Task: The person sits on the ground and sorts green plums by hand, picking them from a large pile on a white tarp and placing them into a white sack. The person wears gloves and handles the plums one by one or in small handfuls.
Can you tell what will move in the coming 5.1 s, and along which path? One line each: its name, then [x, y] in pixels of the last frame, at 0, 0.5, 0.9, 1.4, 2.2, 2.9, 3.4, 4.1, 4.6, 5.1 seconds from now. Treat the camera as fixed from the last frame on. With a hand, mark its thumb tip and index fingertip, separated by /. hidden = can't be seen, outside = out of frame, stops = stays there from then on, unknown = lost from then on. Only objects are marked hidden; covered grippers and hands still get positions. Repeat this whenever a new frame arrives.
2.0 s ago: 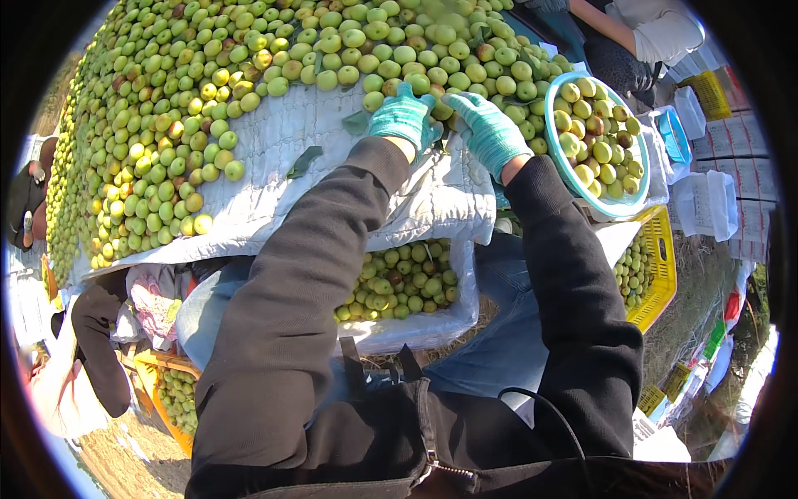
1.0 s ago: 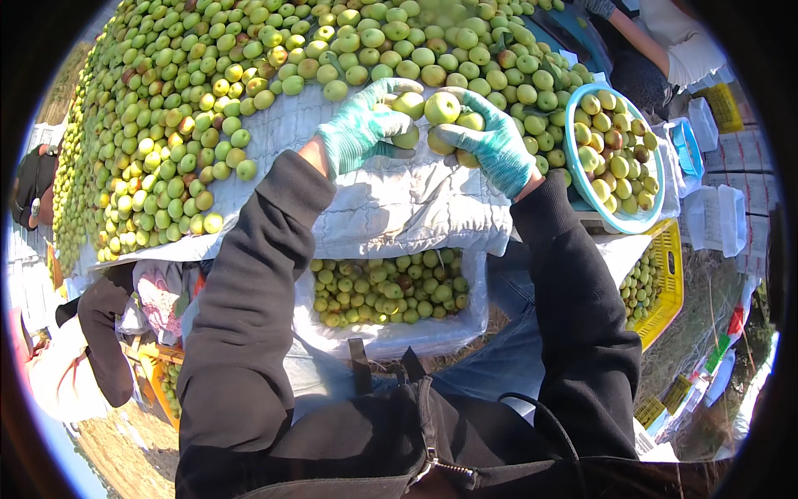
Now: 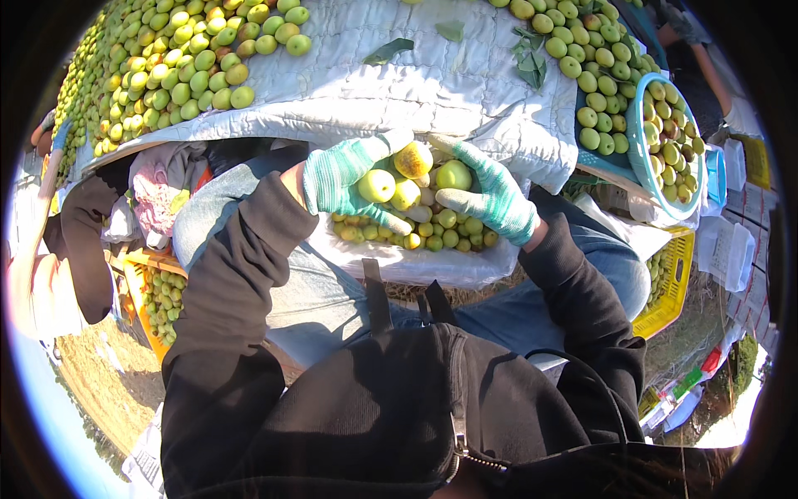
double handful of green and yellow plums: [608, 129] [608, 129] [601, 127] [600, 118] [585, 98] [446, 152] hidden hidden hidden hidden
left hand: [397, 229]/[425, 146] [437, 152]/[442, 144] [566, 138]/[599, 100] [576, 132]/[594, 95] [600, 69]/[577, 86] [400, 98]/[437, 116] [368, 135]/[382, 119] outside outside outside
right hand: [437, 200]/[435, 142] [542, 147]/[548, 127] [579, 157]/[618, 123] [566, 145]/[609, 123] [568, 117]/[598, 95] [470, 125]/[437, 131] [432, 199]/[431, 157] [503, 78]/[507, 46] [499, 81]/[502, 54] [493, 82]/[497, 55]

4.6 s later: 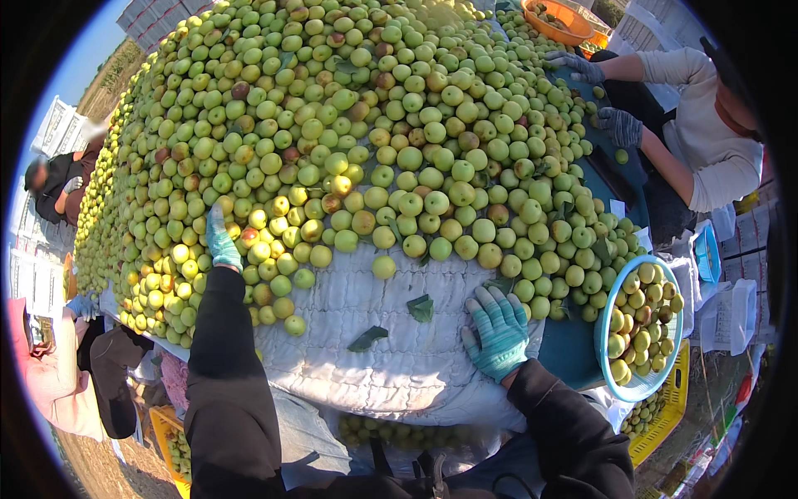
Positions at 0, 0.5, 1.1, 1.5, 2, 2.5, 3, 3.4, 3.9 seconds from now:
left hand: [215, 207]/[219, 201] [249, 181]/[269, 172] [327, 130]/[340, 124] [449, 93]/[442, 81] [404, 76]/[403, 65] [258, 88]/[253, 77] [278, 86]/[276, 74] [340, 195]/[354, 174] [334, 172]/[350, 163]

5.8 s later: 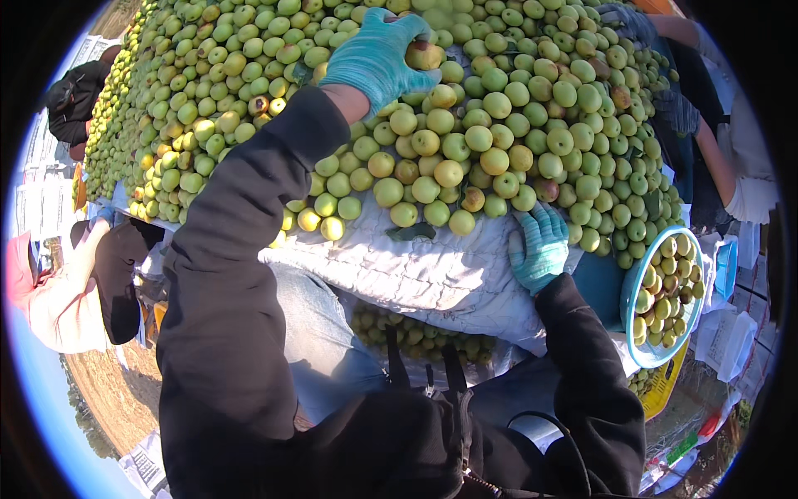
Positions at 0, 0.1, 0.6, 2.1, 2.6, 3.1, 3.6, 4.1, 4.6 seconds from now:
yellow-brown plum: [424, 55] [210, 124] hidden hidden hidden hidden hidden hidden hidden
reddish plum: hidden hidden hidden [252, 89] [136, 245] hidden hidden hidden hidden
handful of red-yellow plums: hidden hidden hidden hidden hidden hidden [235, 16] [267, 33] [287, 69]
left hand: [426, 80]/[412, 42] [232, 128]/[195, 115] [156, 349]/[147, 348] [285, 98]/[265, 93] [157, 241]/[135, 240] [183, 188]/[180, 184] [243, 16]/[232, 8] [284, 18]/[277, 8] [270, 32]/[288, 31]

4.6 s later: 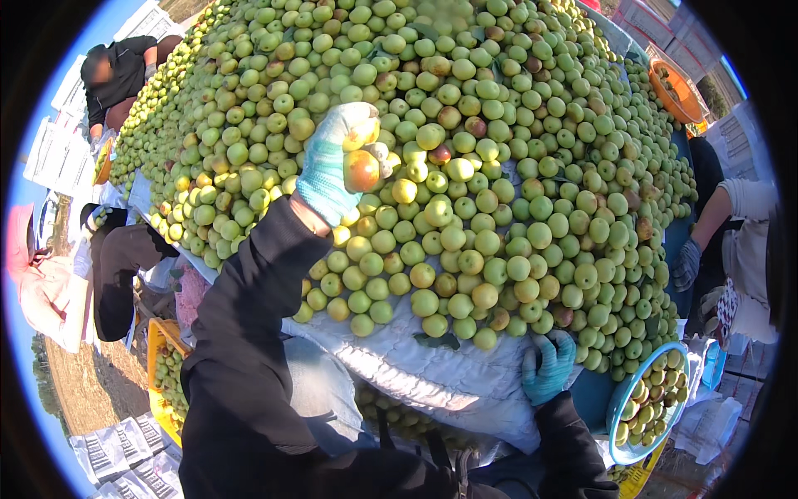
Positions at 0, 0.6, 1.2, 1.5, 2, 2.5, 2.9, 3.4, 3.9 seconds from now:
handful of red-yellow plums: [360, 156] [345, 386] [358, 380] [364, 377] [374, 373] [357, 354] [404, 401] [503, 462] [633, 416]
pair of green plums: hidden [416, 95] [137, 326] hidden hidden hidden hidden hidden hidden
handful of yellow-green plums: hidden hidden hidden hidden [386, 158] [464, 281] [501, 415] [550, 474] [570, 497]
left hand: [354, 110]/[369, 112] [354, 370]/[375, 361] [366, 337]/[378, 332] [370, 334]/[380, 329] [398, 376]/[390, 338] [315, 314]/[375, 310] [368, 346]/[433, 369] [495, 432]/[527, 442] [639, 434]/[636, 407]
right hand: [532, 353]/[541, 336] [423, 131]/[407, 106] [124, 304]/[133, 302] [221, 368]/[205, 338] [390, 188]/[382, 173] [470, 234]/[446, 231] [539, 389]/[502, 361] [587, 452]/[564, 448] [596, 485]/[590, 480]

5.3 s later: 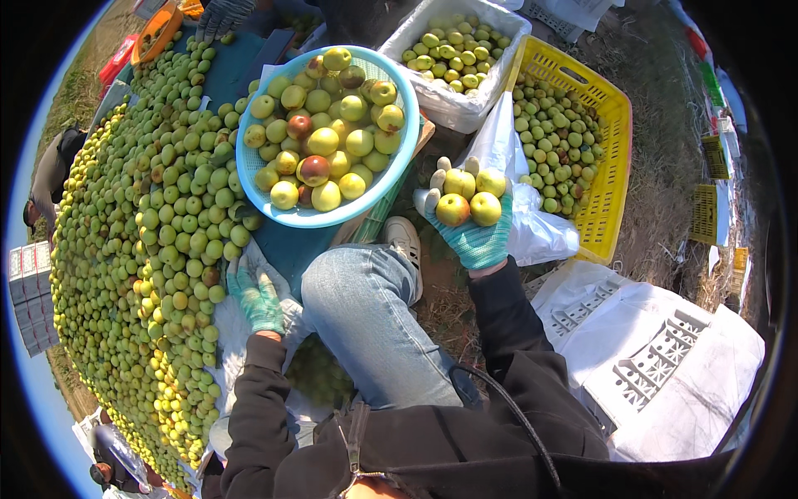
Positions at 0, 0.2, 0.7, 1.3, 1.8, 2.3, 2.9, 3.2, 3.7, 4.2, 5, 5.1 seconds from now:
handful of yellow-green plums: [470, 197] [466, 180] [480, 79] hidden hidden hidden hidden hidden hidden hidden hidden hidden
dark red-brown plum: hidden hidden hidden hidden hidden hidden hidden hidden hidden [194, 194] [283, 117] [276, 118]
left hand: [260, 272]/[244, 257] [266, 273]/[250, 250] [267, 275]/[249, 253] [210, 278]/[187, 270] [150, 257]/[147, 252] [170, 178]/[158, 165] [115, 287]/[112, 286] [106, 270]/[103, 266] [185, 219]/[185, 196] [198, 210]/[202, 198] [306, 142]/[281, 74] [299, 150]/[273, 97]
right hand: [500, 178]/[478, 162] [498, 164]/[475, 144] [509, 73]/[480, 62] [503, 150]/[473, 130] [210, 322]/[200, 302] [257, 310]/[231, 308] [276, 309]/[248, 312] [273, 311]/[245, 315] [269, 311]/[242, 314] [268, 313]/[239, 315] [260, 308]/[233, 307] [260, 308]/[233, 307]

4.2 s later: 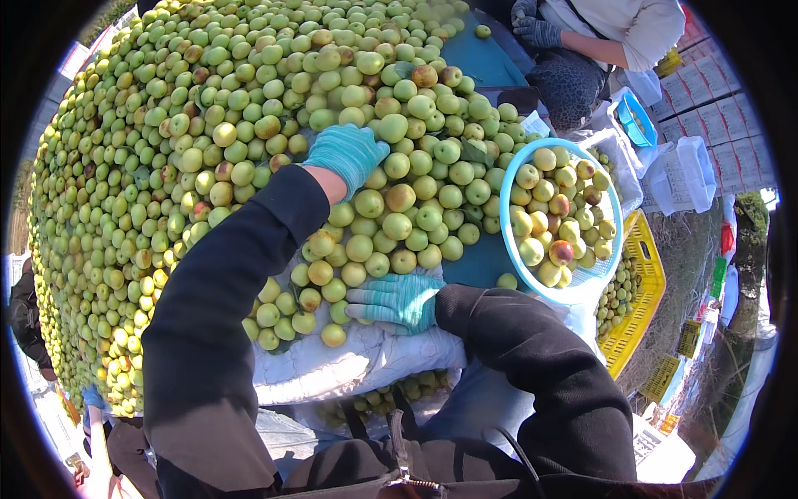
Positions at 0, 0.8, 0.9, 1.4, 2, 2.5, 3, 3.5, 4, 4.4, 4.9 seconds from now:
dark red-brown plum: [368, 140] [634, 245] [622, 234] hidden hidden hidden hidden hidden hidden hidden hidden
small handful of green plums: hidden hidden hidden hidden hidden [349, 110] [234, 364] [322, 415] [343, 430] [428, 373] [471, 252]
green plum: hidden hidden hidden hidden hidden hidden [404, 156] [429, 354] [352, 433] hidden hidden
yellow-orange plum: [333, 334] [333, 334] [333, 334] [333, 334] [333, 334] [333, 334] [333, 334] [333, 334] [333, 334] [333, 334] [334, 316]
left hand: [361, 159]/[371, 151] [631, 271]/[651, 224] [618, 266]/[629, 220] [414, 215]/[373, 167] [373, 195]/[392, 172] [368, 151]/[363, 117] [223, 348]/[226, 331] [328, 402]/[329, 400] [321, 412]/[354, 401] [340, 342]/[318, 318] [354, 321]/[330, 286]
right hand: [381, 322]/[351, 310] [377, 314]/[348, 297] [376, 314]/[348, 297] [373, 318]/[344, 305] [376, 318]/[347, 306] [378, 317]/[349, 306] [382, 183]/[391, 153] [421, 376]/[417, 356] [362, 452]/[338, 440] [441, 344]/[417, 356] [436, 274]/[448, 245]

